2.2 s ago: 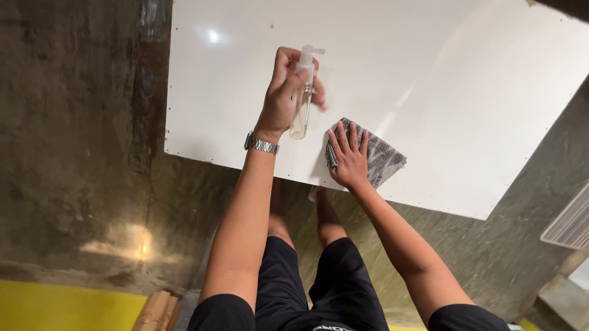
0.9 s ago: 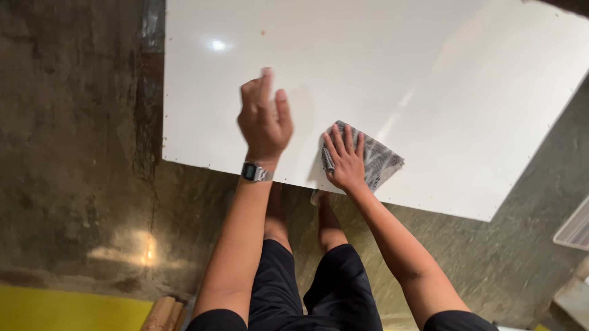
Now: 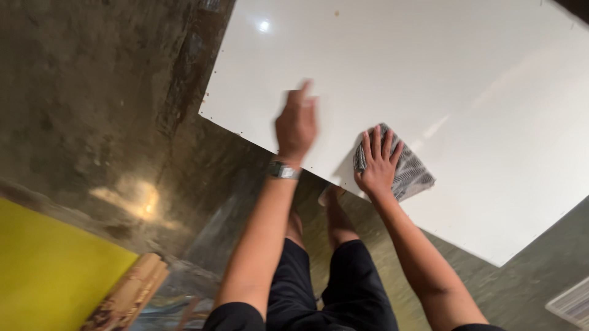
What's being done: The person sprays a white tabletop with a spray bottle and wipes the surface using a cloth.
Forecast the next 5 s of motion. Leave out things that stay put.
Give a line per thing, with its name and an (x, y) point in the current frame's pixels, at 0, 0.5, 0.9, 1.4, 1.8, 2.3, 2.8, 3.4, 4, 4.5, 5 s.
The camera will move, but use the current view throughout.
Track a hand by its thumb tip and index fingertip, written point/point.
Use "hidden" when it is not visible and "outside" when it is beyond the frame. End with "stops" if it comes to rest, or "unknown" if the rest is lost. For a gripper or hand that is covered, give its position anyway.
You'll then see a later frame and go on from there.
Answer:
small clear spray bottle: hidden hidden hidden hidden (383, 144) (305, 130) (341, 121) (385, 110) (372, 127) (363, 140) (418, 171)
grey patterned cloth: (398, 165) (375, 173) (392, 188) (477, 246) (518, 217) (329, 74) (438, 91) (293, 118) (306, 105) (443, 110) (355, 146)
left hand: (313, 99)/(307, 81) (502, 175)/(512, 164) (531, 221)/(545, 215) (526, 209)/(543, 202) (392, 140)/(392, 125) (315, 131)/(305, 106) (320, 115)/(327, 86) (378, 108)/(412, 98) (366, 128)/(393, 109) (368, 136)/(395, 116) (416, 174)/(436, 156)
right hand: (358, 168)/(367, 131) (353, 182)/(356, 146) (374, 199)/(382, 163) (461, 226)/(491, 219) (525, 183)/(559, 189) (286, 71)/(283, 42) (413, 72)/(436, 36) (267, 127)/(244, 101) (272, 116)/(249, 82) (426, 70)/(449, 57) (322, 143)/(326, 112)

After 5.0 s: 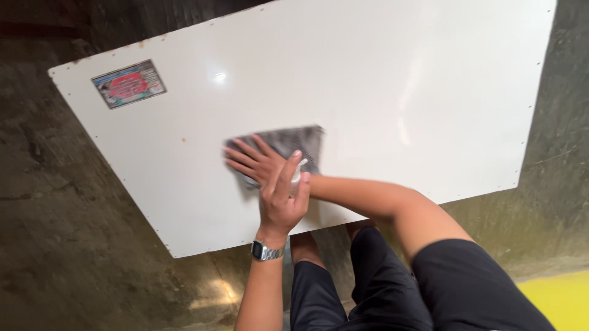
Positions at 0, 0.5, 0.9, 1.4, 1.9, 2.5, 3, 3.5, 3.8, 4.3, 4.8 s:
small clear spray bottle: (296, 175) (348, 166) (449, 159) (408, 159) (415, 161) (448, 170) (392, 154) (428, 164) (455, 169) (444, 159) (371, 164)
grey patterned cloth: (281, 154) (450, 64) (488, 167) (374, 81) (481, 46) (502, 127) (338, 90) (414, 144) (455, 173) (465, 67) (421, 155)
left hand: (304, 173)/(296, 151) (354, 162)/(357, 137) (453, 156)/(464, 131) (413, 154)/(417, 128) (418, 157)/(431, 131) (448, 168)/(465, 144) (398, 152)/(403, 126) (430, 161)/(445, 137) (456, 165)/(479, 141) (446, 158)/(466, 132) (377, 162)/(387, 135)
right hand: (251, 178)/(226, 159) (411, 43)/outside (451, 148)/(481, 127) (341, 98)/(331, 53) (439, 13)/outside (459, 103)/(494, 81) (311, 94)/(291, 59) unknown

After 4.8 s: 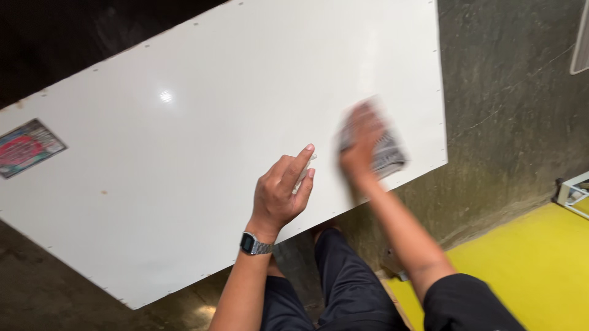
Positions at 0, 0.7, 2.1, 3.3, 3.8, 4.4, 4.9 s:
small clear spray bottle: (302, 176) (175, 208) (25, 296) (110, 261) (258, 194) (326, 197) (287, 186)
grey patterned cloth: (375, 144) (207, 166) (69, 138) (97, 128) (327, 65) (383, 120) (232, 113)
left hand: (311, 170)/(311, 143) (193, 197)/(162, 176) (36, 283)/outside (123, 253)/(100, 237) (268, 188)/(264, 164) (336, 193)/(338, 168) (298, 183)/(288, 157)
right hand: (345, 131)/(357, 103) (187, 179)/(156, 164) (63, 162)/(17, 147) (67, 146)/(9, 119) (280, 47)/(294, 13) (344, 102)/(368, 76) (209, 127)/(163, 103)

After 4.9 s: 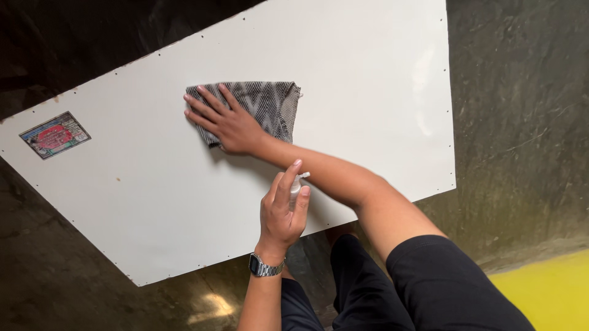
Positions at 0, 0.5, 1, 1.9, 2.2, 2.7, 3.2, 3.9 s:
small clear spray bottle: (295, 188) (350, 184) (407, 194) (368, 193) (326, 189) (296, 199) (234, 201) (186, 198)
grey patterned cloth: (250, 112) (343, 140) (433, 166) (427, 119) (344, 66) (382, 158) (267, 82) (298, 71)
left hand: (307, 186)/(298, 159) (361, 180)/(360, 152) (414, 191)/(422, 165) (375, 191)/(376, 165) (335, 187)/(328, 161) (305, 196)/(299, 172) (248, 201)/(231, 178) (199, 194)/(175, 194)

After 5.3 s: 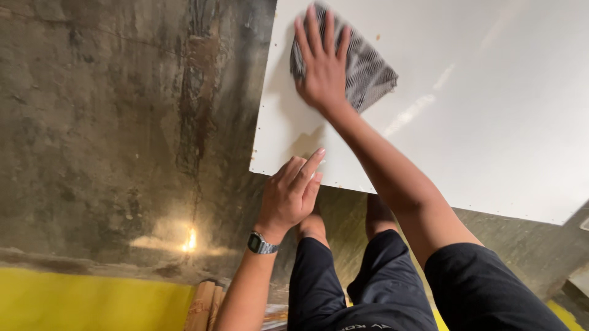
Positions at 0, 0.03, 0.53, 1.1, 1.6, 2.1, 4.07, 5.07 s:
small clear spray bottle: (316, 170) (317, 172) (335, 173) (431, 177) (444, 191) (493, 188) (540, 205) (451, 186)
grey patterned cloth: (348, 64) (344, 74) (319, 76) (511, 139) (381, 114) hidden (526, 114) (526, 113)
left hand: (319, 175)/(322, 150) (321, 175)/(323, 150) (342, 174)/(343, 149) (431, 180)/(441, 157) (446, 192)/(455, 168) (489, 191)/(505, 169) (535, 207)/(554, 187) (451, 188)/(465, 166)
right hand: (301, 79)/(296, 35) (301, 89)/(293, 47) (281, 84)/(270, 35) (480, 113)/(521, 90) (351, 114)/(349, 79) unknown

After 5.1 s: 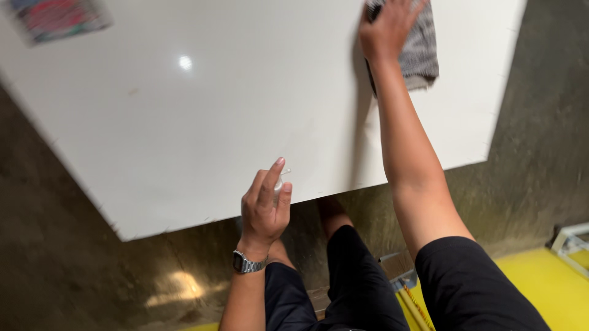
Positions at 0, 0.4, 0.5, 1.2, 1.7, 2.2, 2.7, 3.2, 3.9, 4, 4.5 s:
small clear spray bottle: (279, 184) (163, 209) (136, 226) (120, 247) (144, 245) (292, 215) (397, 214) (283, 223) (150, 255) (156, 257) (283, 227)
grey patterned cloth: (407, 44) (223, 41) (174, 89) (160, 91) (174, 149) (394, 83) (429, 120) (361, 121) (162, 153) (162, 166) (316, 150)
left hand: (288, 183)/(280, 158) (176, 205)/(153, 186) (147, 219)/(124, 202) (131, 240)/(109, 226) (155, 240)/(135, 225) (298, 213)/(297, 191) (390, 219)/(406, 197) (291, 221)/(287, 201) (163, 248)/(142, 234) (169, 249)/(150, 234) (290, 227)/(288, 207)
right hand: (367, 5)/outside (163, 57)/(145, 27) (146, 104)/(107, 75) (126, 107)/(97, 78) (150, 167)/(108, 142) (371, 53)/(393, 21) (398, 104)/(422, 79) (321, 113)/(325, 79) (133, 168)/(89, 148) (139, 181)/(97, 163) (287, 160)/(268, 127)

